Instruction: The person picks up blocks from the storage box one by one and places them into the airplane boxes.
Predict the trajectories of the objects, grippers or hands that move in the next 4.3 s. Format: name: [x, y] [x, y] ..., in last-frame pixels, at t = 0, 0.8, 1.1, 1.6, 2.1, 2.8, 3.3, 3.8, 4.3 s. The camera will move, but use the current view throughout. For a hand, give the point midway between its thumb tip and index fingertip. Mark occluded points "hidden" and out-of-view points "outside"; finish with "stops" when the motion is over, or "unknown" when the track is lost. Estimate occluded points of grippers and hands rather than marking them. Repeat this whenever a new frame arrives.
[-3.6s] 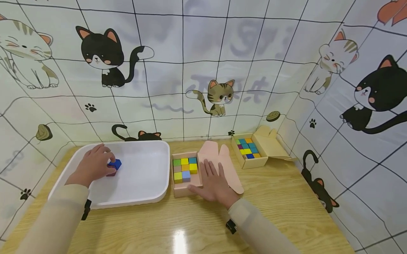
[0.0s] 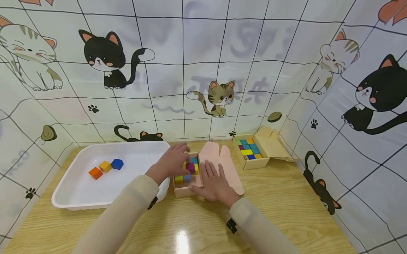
purple block: [190, 168] [195, 173] stops
left hand: [191, 170] [196, 176] [198, 173] [197, 171] [177, 163] [113, 163] [99, 175] [98, 177] [96, 179]

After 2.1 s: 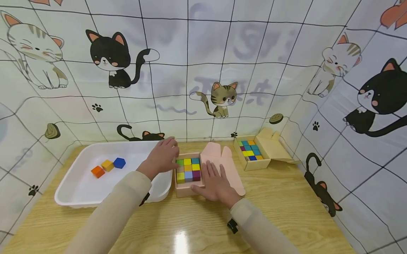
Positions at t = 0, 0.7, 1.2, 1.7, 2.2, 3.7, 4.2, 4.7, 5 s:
orange block: [97, 171] [97, 171] [99, 171] [100, 170] [100, 174] [159, 160] [180, 175] [181, 181] [182, 182]
left hand: [180, 163] [116, 162] [102, 174] [100, 175] [99, 178] [159, 161] [180, 176] [183, 182] [182, 184]

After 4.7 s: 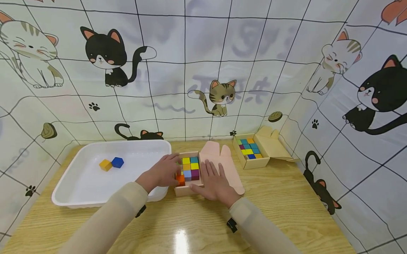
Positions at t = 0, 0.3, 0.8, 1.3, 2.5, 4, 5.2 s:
amber yellow block: [106, 165] [106, 165] [106, 165] [106, 165] [106, 164] [105, 173] [160, 159]
left hand: [181, 182] [180, 183] [180, 179] [172, 166] [107, 166] [103, 173] [161, 161]

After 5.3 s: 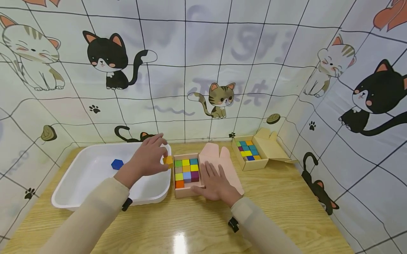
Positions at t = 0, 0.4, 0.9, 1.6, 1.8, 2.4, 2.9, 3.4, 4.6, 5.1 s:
amber yellow block: [168, 162] [185, 171] [188, 179] [188, 182] stops
dark blue block: [117, 164] [117, 164] [117, 164] [117, 164] [117, 164] [117, 164] [117, 164] [120, 164] [118, 171] [135, 162]
left hand: [169, 163] [186, 171] [190, 180] [188, 184] [188, 183] [171, 164] [134, 158] [123, 162] [116, 170] [134, 164]

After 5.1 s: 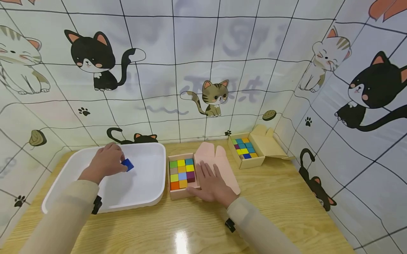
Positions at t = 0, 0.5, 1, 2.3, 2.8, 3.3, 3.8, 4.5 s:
dark blue block: [127, 165] [152, 162] [175, 166] [190, 182] [188, 186] stops
pink cardboard airplane box: [195, 176] [195, 176] [195, 176] [195, 176] [195, 176] [195, 175] [198, 179] [202, 185]
left hand: [127, 166] [154, 164] [178, 168] [192, 182] [184, 175] [158, 181] [155, 185] [153, 185]

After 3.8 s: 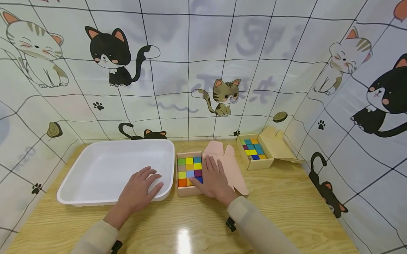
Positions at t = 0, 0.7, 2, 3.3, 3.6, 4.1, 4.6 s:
pink cardboard airplane box: [206, 177] [210, 184] hidden [274, 187] [277, 186] [278, 184] hidden

